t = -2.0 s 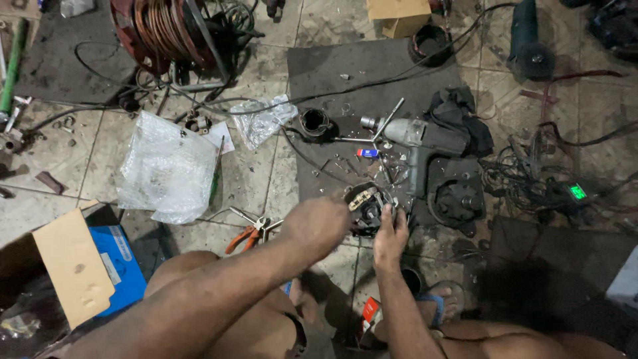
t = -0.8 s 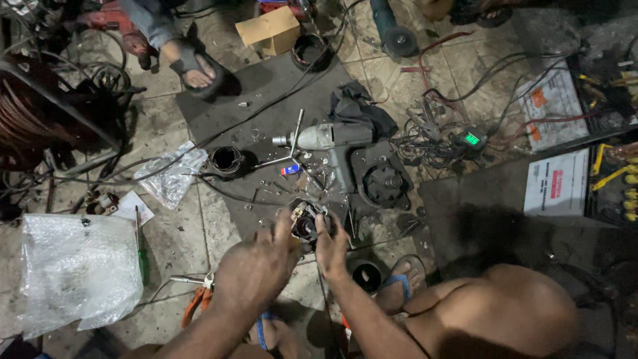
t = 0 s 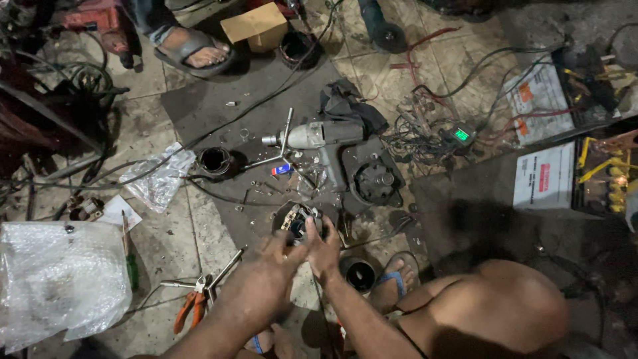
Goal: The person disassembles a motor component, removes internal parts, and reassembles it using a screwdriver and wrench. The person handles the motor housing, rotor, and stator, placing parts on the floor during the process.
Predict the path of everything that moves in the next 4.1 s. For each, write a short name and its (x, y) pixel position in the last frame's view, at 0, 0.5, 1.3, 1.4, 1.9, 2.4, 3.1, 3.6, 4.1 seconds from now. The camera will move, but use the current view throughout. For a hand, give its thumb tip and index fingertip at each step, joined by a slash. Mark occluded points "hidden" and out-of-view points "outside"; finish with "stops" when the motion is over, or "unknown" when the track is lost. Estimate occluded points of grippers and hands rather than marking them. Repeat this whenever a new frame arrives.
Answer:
left hand: (292, 270)/(301, 239) (279, 268)/(287, 235) (272, 269)/(275, 254) (272, 273)/(287, 253) (277, 262)/(269, 261) (286, 262)/(274, 245) (283, 254)/(268, 256) (285, 264)/(263, 254) (287, 263)/(277, 242)
right hand: (309, 220)/(310, 215) (306, 219)/(311, 213) (307, 215)/(315, 206) (305, 216)/(316, 207) (302, 220)/(310, 209) (311, 216)/(325, 209) (320, 212)/(319, 204) (313, 217)/(315, 212) (313, 217)/(315, 214)

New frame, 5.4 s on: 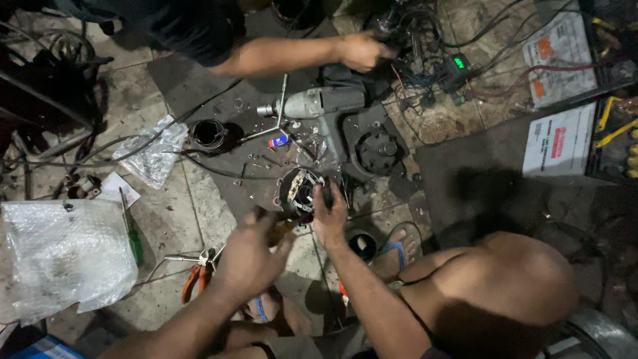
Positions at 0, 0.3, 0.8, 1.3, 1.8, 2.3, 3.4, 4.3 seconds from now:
round silver alternator housing: (302, 193) (300, 200) (301, 196) (302, 193) (304, 204) (303, 212) (310, 195) (302, 205)
yellow-handled screwdriver: (280, 230) (280, 236) (276, 236) (277, 232) (284, 242) (290, 250) hidden (239, 234)
left hand: (284, 243)/(280, 227) (276, 251)/(271, 244) (277, 240)/(266, 237) (273, 243)/(266, 237) (284, 255)/(276, 250) (291, 267)/(289, 267) (283, 252)/(278, 250) (235, 246)/(230, 246)
right hand: (316, 188)/(321, 181) (312, 192)/(315, 187) (315, 190)/(319, 183) (312, 190)/(317, 181) (311, 195)/(317, 186) (313, 199)/(314, 192) (322, 184)/(321, 184) (320, 186)/(318, 186)

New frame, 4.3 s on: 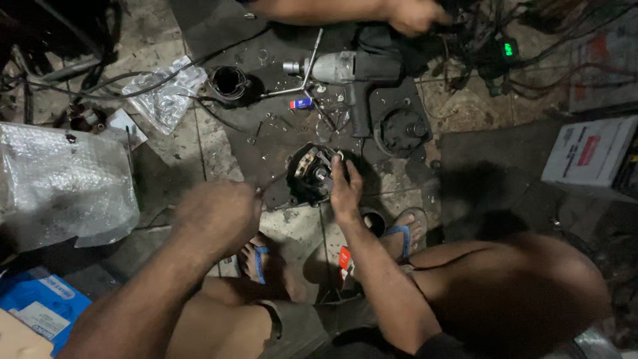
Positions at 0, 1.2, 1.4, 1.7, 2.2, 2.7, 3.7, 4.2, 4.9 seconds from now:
round silver alternator housing: (315, 174) (351, 158) (356, 163) (343, 178) (331, 186) (323, 196) (311, 210) (319, 205) (319, 205)
yellow-handled screwdriver: (261, 191) hidden hidden hidden (271, 215) stops
Y-shaped socket wrench: (304, 89) (304, 89) (304, 89) (304, 89) (293, 115) (294, 146) stops
blue and red lighter: (301, 103) (301, 103) (301, 103) (301, 103) (289, 124) (291, 134) (297, 153) (297, 153) (312, 164)
left hand: (250, 204)/(243, 204) (300, 188)/(300, 173) (295, 173)/(293, 169) (296, 129)/(304, 115) (308, 135)/(312, 119) (311, 171)/(311, 157) (274, 156)/(267, 135) (274, 143)/(273, 130) (311, 140)/(314, 132)
right hand: (338, 157)/(334, 157) (390, 157)/(380, 151) (370, 159)/(376, 155) (349, 179)/(361, 168) (325, 192)/(334, 175) (316, 201)/(328, 184) (313, 208)/(317, 191) (338, 119)/(349, 109) (305, 101)/(311, 74)

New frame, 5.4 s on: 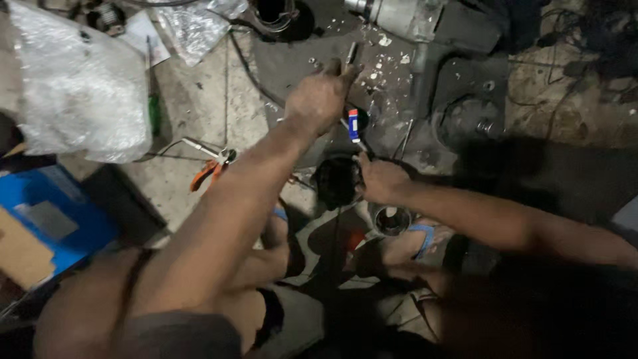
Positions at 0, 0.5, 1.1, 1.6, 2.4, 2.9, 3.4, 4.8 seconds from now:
round silver alternator housing: (339, 182) (362, 174) (381, 221) (372, 222) (427, 208) (484, 208) (521, 176) (572, 87)
left hand: (334, 92)/(350, 69) (342, 180)/(343, 160) (385, 233)/(408, 204) (369, 235)/(390, 198) (413, 161)/(406, 129) (497, 103)/(449, 106) (491, 17)/(442, 56) (384, 39)/(372, 24)
right hand: (357, 182)/(363, 155) (382, 171)/(386, 136) (423, 228)/(416, 188) (408, 230)/(407, 175) (484, 171)/(478, 139) (486, 237)/(524, 180) (504, 210)/(579, 161) (550, 143)/(533, 105)

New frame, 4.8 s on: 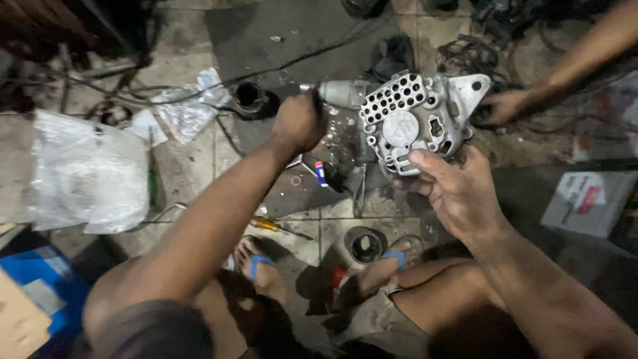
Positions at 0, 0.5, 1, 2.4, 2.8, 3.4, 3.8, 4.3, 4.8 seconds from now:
round silver alternator housing: (414, 124) (369, 117) (353, 122) (398, 113) (398, 114) (396, 113) (387, 101) (365, 99) (356, 93)
left hand: (326, 115)/(317, 106) (343, 174)/(348, 151) (323, 175)/(328, 150) (274, 132)/(280, 127) (272, 135)/(274, 127) (274, 124)/(275, 125) (285, 91)/(289, 84) (332, 153)/(330, 125) (322, 154)/(328, 128)
right hand: (419, 155)/(409, 138) (383, 149)/(375, 138) (369, 153)/(359, 139) (407, 143)/(394, 134) (407, 143)/(394, 135) (403, 141)/(392, 136) (391, 129)/(386, 120) (371, 128)/(367, 118) (364, 125)/(362, 123)

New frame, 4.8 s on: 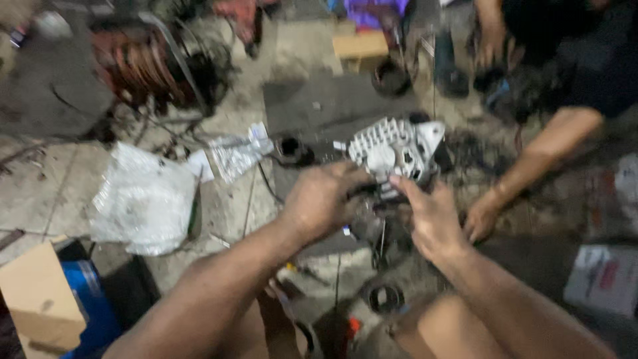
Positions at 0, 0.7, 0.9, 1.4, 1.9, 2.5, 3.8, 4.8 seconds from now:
round silver alternator housing: (392, 156) (382, 158) (385, 158) (381, 153) (382, 161) (374, 164) (382, 166) (383, 165)
left hand: (362, 200)/(370, 179) (363, 202)/(385, 174) (376, 184)/(366, 164) (355, 185)/(371, 158) (373, 189)/(359, 173) (360, 192)/(362, 172) (354, 203)/(364, 184) (357, 210)/(363, 187)
right hand: (397, 181)/(395, 180) (397, 170)/(383, 176) (397, 172)/(382, 177) (393, 168)/(379, 174) (391, 177)/(378, 185) (383, 182)/(372, 187) (383, 186)/(383, 183) (385, 187)/(384, 183)

